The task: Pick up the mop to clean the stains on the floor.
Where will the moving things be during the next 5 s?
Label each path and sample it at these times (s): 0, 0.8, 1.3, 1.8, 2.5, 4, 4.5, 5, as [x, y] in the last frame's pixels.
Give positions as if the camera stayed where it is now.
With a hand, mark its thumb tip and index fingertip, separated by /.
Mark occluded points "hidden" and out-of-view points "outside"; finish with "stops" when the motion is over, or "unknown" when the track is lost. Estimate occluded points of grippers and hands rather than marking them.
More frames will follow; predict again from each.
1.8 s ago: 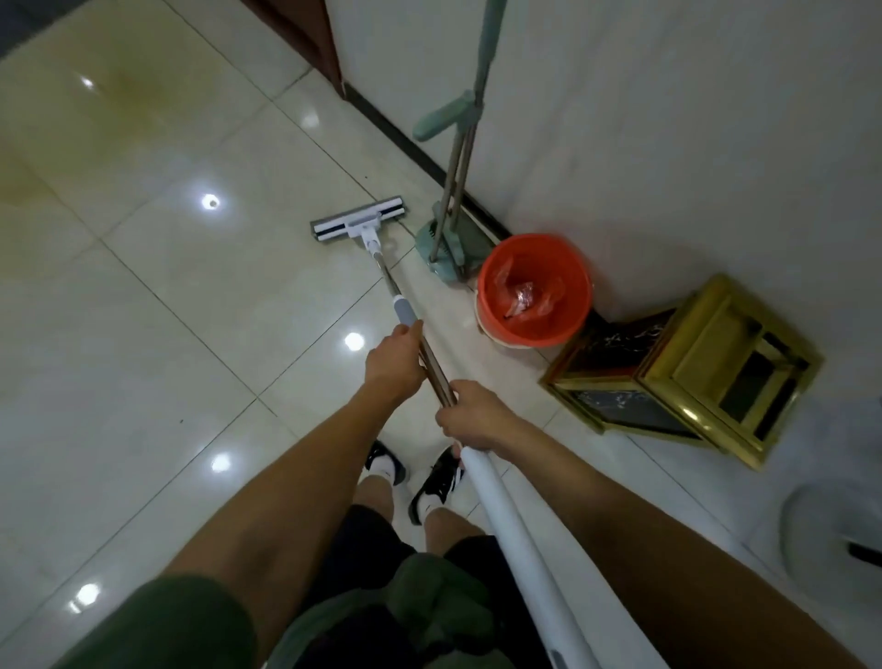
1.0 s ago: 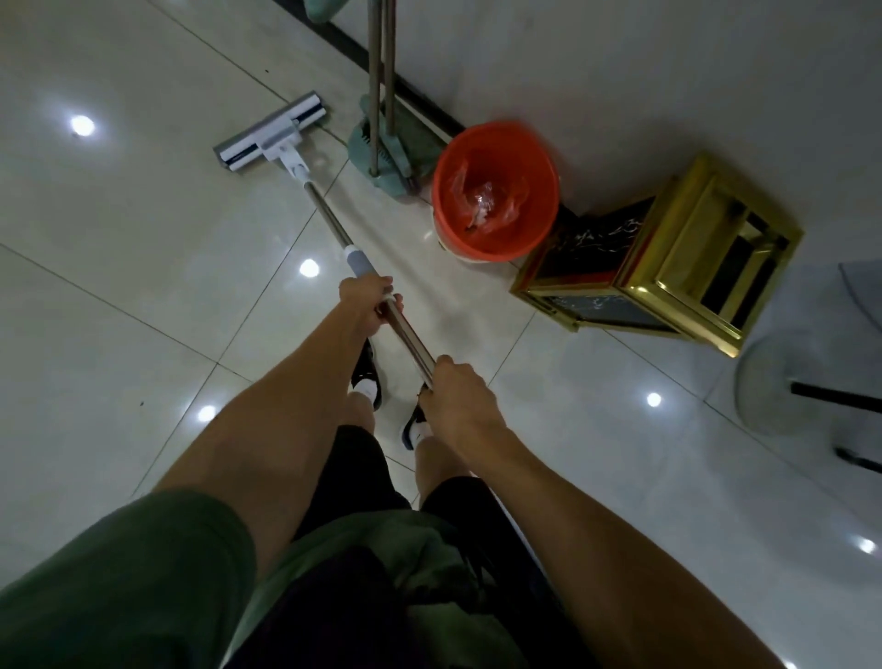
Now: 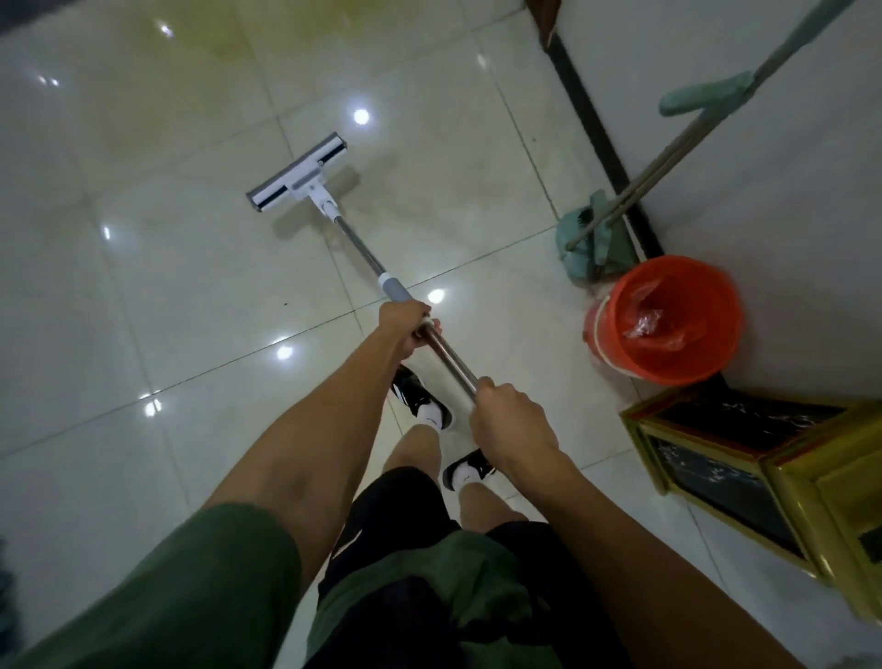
white sponge mop with metal handle: [444, 350] [258, 243] [177, 110] [72, 31] outside outside outside outside
left hand: [429, 314]/[422, 311] [247, 226]/[242, 230] [159, 106]/[156, 116] [70, 32]/[71, 45] outside outside outside/[75, 10] outside
right hand: [487, 406]/[484, 398] [286, 255]/[290, 252] [199, 96]/[203, 98] [71, 9]/[80, 12] outside outside outside outside

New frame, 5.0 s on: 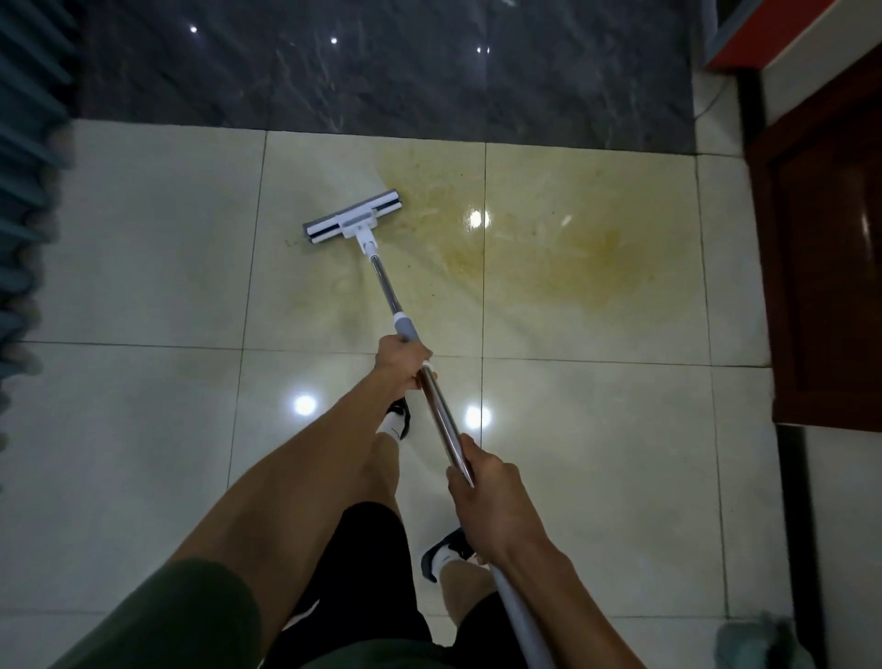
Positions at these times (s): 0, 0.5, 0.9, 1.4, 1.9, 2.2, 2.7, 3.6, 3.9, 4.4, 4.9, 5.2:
white sponge mop with metal handle: [436, 400] [390, 209] [392, 169] [452, 282] [569, 456] [591, 474] [582, 310] [545, 186] [582, 269] [661, 474] [692, 512] [687, 402]
left hand: [430, 357]/[422, 355] [387, 183]/[374, 185] [391, 144]/[382, 150] [451, 255]/[446, 251] [552, 406]/[548, 407] [568, 416]/[557, 413] [561, 274]/[557, 266] [534, 167]/[520, 170] [569, 245]/[557, 244] [639, 419]/[623, 413] [663, 451]/[645, 442] [659, 355]/[640, 344]
right hand: [455, 462]/[450, 442] [397, 228]/[396, 220] [395, 178]/[401, 174] [465, 317]/[472, 302] [613, 530]/[606, 495] [645, 555]/[632, 515] [621, 362]/[610, 335] [573, 196]/[576, 184] [616, 296]/[617, 278] [716, 552]/[707, 513] [763, 612]/[748, 556] [750, 477]/[736, 435]

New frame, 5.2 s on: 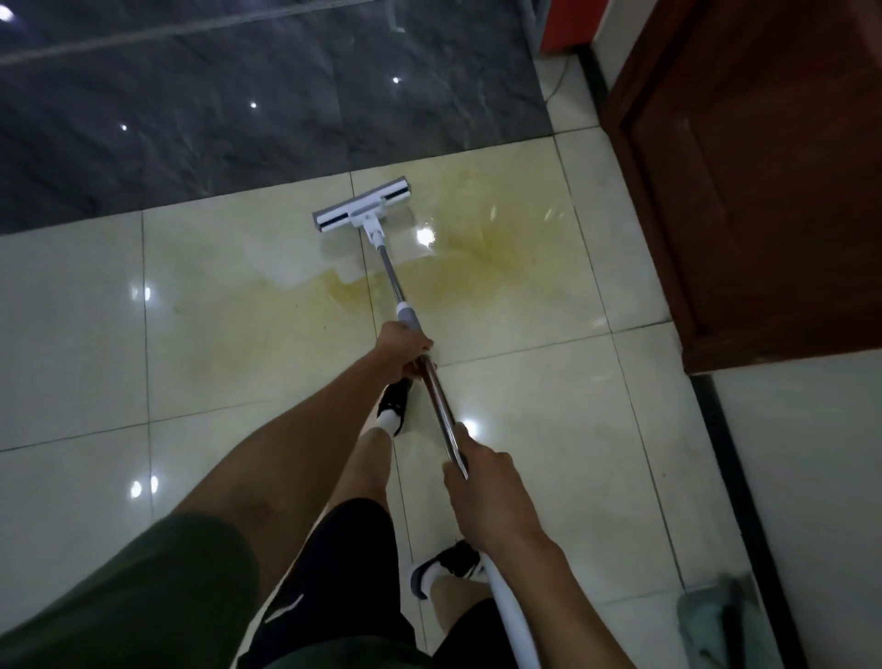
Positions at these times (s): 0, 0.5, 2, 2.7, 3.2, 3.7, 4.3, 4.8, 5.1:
white sponge mop with metal handle: [434, 389] [380, 174] [527, 501] [512, 390] [482, 169] [495, 167] [529, 392] [550, 557] [556, 533]
left hand: [431, 346]/[418, 339] [381, 155]/[368, 158] [521, 441]/[513, 442] [509, 349]/[496, 342] [484, 154]/[472, 155] [500, 156]/[488, 155] [533, 356]/[521, 354] [551, 496]/[538, 486] [556, 473]/[543, 458]
right hand: [447, 456]/[450, 414] [383, 178]/[392, 166] [546, 590]/[553, 544] [528, 456]/[537, 418] [491, 171]/[501, 160] [500, 172]/[514, 163] [539, 442]/[551, 418] [559, 663]/[574, 608] [570, 643]/[585, 584]

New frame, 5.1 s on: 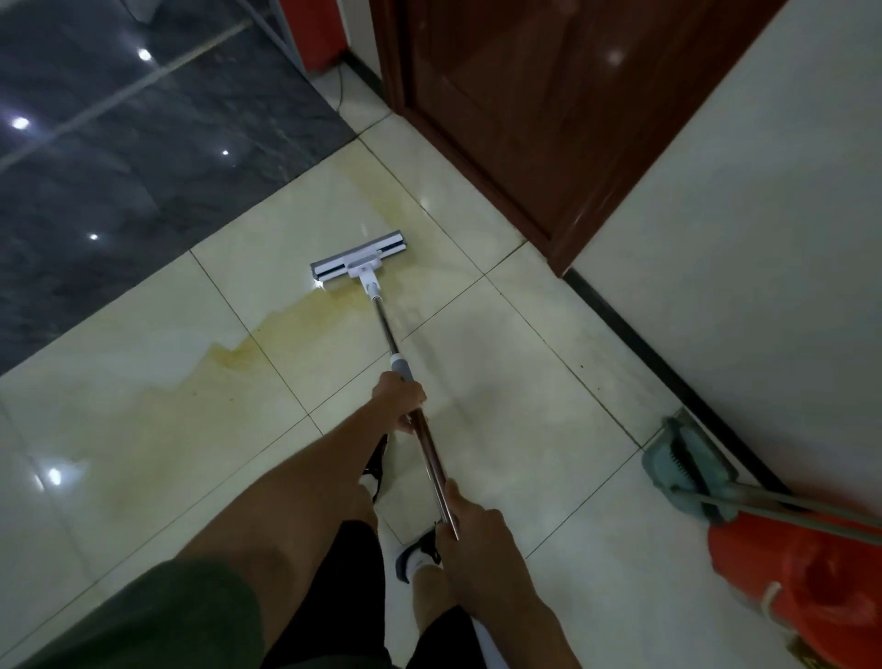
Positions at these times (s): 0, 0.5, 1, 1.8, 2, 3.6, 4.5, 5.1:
white sponge mop with metal handle: [427, 444] [354, 254] [326, 136] [424, 328] [453, 395] [361, 125] [416, 279] [463, 455]
left hand: [423, 400]/[412, 396] [356, 236]/[348, 239] [329, 130]/[326, 135] [421, 299]/[411, 294] [450, 356]/[439, 348] [363, 118]/[356, 122] [412, 258]/[400, 249] [464, 408]/[454, 394]
right hand: [440, 515]/[446, 466] [354, 276]/[361, 247] [323, 135]/[337, 121] [426, 360]/[439, 335] [460, 449]/[473, 414] [359, 129]/[370, 115] [416, 297]/[432, 277] unknown

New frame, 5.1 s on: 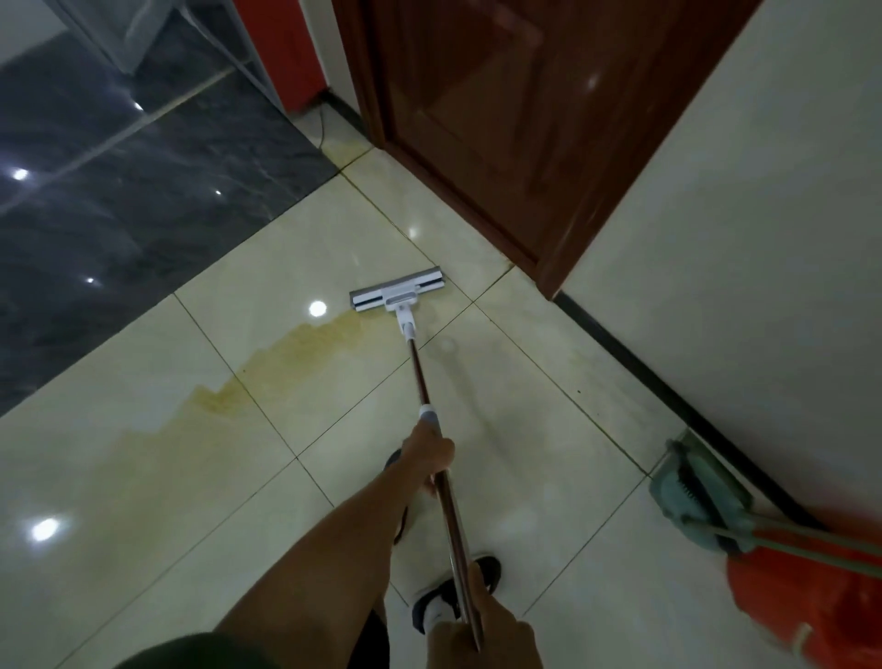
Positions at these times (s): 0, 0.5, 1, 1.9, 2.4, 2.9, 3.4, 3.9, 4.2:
white sponge mop with metal handle: [448, 508] [378, 450] [249, 428] outside outside outside [203, 425] [310, 350] [254, 375]
left hand: [446, 454]/[436, 439] [378, 408]/[367, 404] [248, 394]/[235, 399] outside outside outside/[4, 546] [185, 434]/[192, 445] [284, 363]/[273, 377] [230, 391]/[214, 411]

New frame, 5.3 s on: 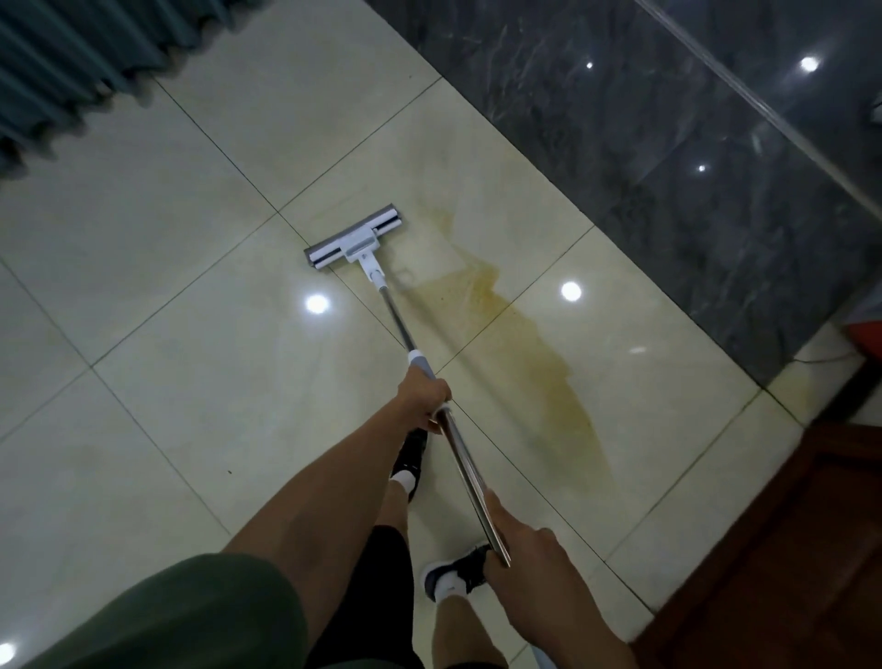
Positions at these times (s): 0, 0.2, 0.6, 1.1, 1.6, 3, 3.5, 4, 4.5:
white sponge mop with metal handle: [460, 450] [488, 499] [510, 491] [464, 382] [454, 385] [321, 281] [388, 356] [528, 556] [494, 553]
left hand: [447, 396]/[436, 388] [472, 436]/[461, 429] [488, 427]/[487, 418] [458, 327]/[451, 330] [450, 329]/[433, 328] [312, 251]/[305, 252] [375, 321]/[372, 325] [501, 486]/[492, 489] [460, 470]/[445, 470]
right hand: [488, 548]/[482, 474] [520, 616]/[514, 536] [560, 615]/[569, 563] [511, 465]/[507, 456] [484, 483]/[478, 465] [351, 327]/[345, 293] [414, 409]/[416, 367] outside/[571, 610] outside/[537, 614]

